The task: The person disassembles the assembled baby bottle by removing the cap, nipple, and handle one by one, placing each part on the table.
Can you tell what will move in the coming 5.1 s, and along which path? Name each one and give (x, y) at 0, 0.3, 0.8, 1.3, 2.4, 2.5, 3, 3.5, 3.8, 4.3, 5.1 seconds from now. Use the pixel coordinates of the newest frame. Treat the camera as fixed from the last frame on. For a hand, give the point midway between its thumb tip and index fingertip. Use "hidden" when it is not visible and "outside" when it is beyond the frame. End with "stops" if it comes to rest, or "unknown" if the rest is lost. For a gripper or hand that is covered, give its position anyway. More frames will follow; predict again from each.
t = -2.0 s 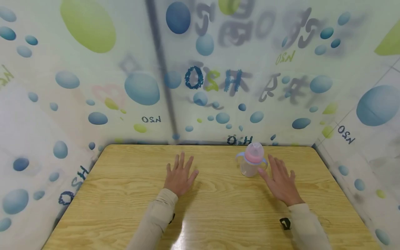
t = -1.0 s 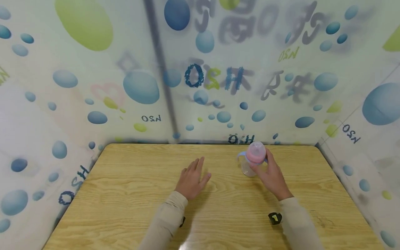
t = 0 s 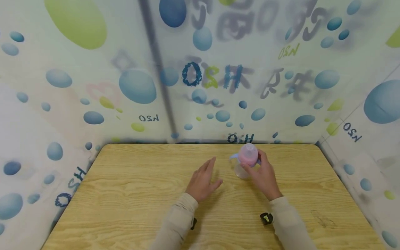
clear baby bottle body: (243, 169) (241, 170) (236, 174) (231, 177) (227, 181) (226, 181) (222, 181) (221, 181) stops
clear dome bottle cap: (249, 151) (247, 152) (241, 156) (236, 159) (233, 163) (233, 163) (234, 163) (233, 164) stops
pink collar with nipple: (248, 158) (245, 159) (240, 162) (235, 166) (232, 169) (232, 169) (231, 169) (230, 170) stops
light blue handle ring: (246, 161) (243, 163) (238, 166) (233, 169) (228, 173) (229, 173) (225, 173) (224, 175) stops
left hand: (215, 168) (217, 169) (221, 169) (224, 170) (225, 173) (225, 173) (224, 174) (223, 176) (223, 178) stops
right hand: (244, 156) (242, 157) (237, 161) (232, 164) (228, 167) stops

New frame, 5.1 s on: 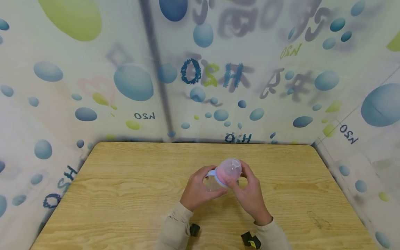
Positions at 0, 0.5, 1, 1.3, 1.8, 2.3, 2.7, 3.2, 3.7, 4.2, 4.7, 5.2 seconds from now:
clear baby bottle body: (216, 183) (216, 182) (216, 182) (216, 182) (215, 181) (211, 181) stops
clear dome bottle cap: (231, 168) (231, 168) (232, 168) (232, 168) (241, 164) (254, 160) (246, 165) (241, 172) (239, 176) (237, 178) (236, 181) (236, 182)
right hand: (226, 169) (227, 170) (227, 169) (228, 169) (238, 165) (251, 162) (243, 165) (237, 171) (235, 175) (233, 178) (231, 181) (232, 181)

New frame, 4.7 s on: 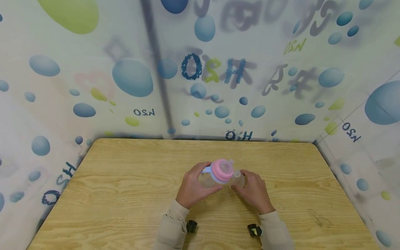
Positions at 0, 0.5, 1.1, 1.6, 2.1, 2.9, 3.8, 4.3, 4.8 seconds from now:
clear baby bottle body: (209, 178) (209, 178) (210, 177) (212, 179) (212, 180) (215, 181) stops
pink collar with nipple: (223, 169) (223, 169) (224, 169) (226, 171) (227, 172) (229, 174) stops
light blue handle ring: (216, 174) (217, 174) (217, 174) (220, 175) (220, 176) (222, 178) stops
left hand: (214, 176) (214, 176) (215, 176) (216, 178) (217, 178) (221, 180) stops
right hand: (232, 179) (233, 179) (239, 164) (227, 169) (224, 172) (224, 173) (228, 170) (227, 172) (226, 173)

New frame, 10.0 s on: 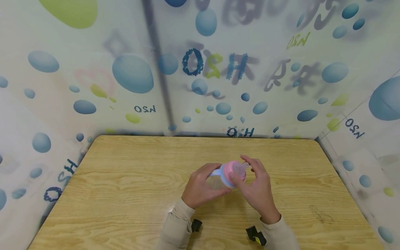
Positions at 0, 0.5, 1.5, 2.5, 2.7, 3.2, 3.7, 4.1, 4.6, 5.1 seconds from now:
pink collar with nipple: (236, 172) (234, 171) (235, 171) (249, 166) (254, 165) (256, 165) (255, 167) (255, 170) (255, 172) (255, 174)
right hand: (232, 165) (229, 169) (229, 169) (243, 164) (248, 163) (251, 162) (250, 165) (250, 167) (251, 170) (248, 173)

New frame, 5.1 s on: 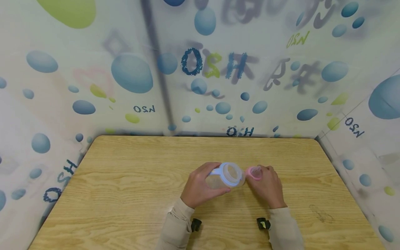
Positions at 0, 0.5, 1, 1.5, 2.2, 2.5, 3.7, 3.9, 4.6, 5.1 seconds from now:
right hand: (248, 173) (248, 175) (248, 173) (248, 173) (251, 171) (253, 166) (235, 167) stops

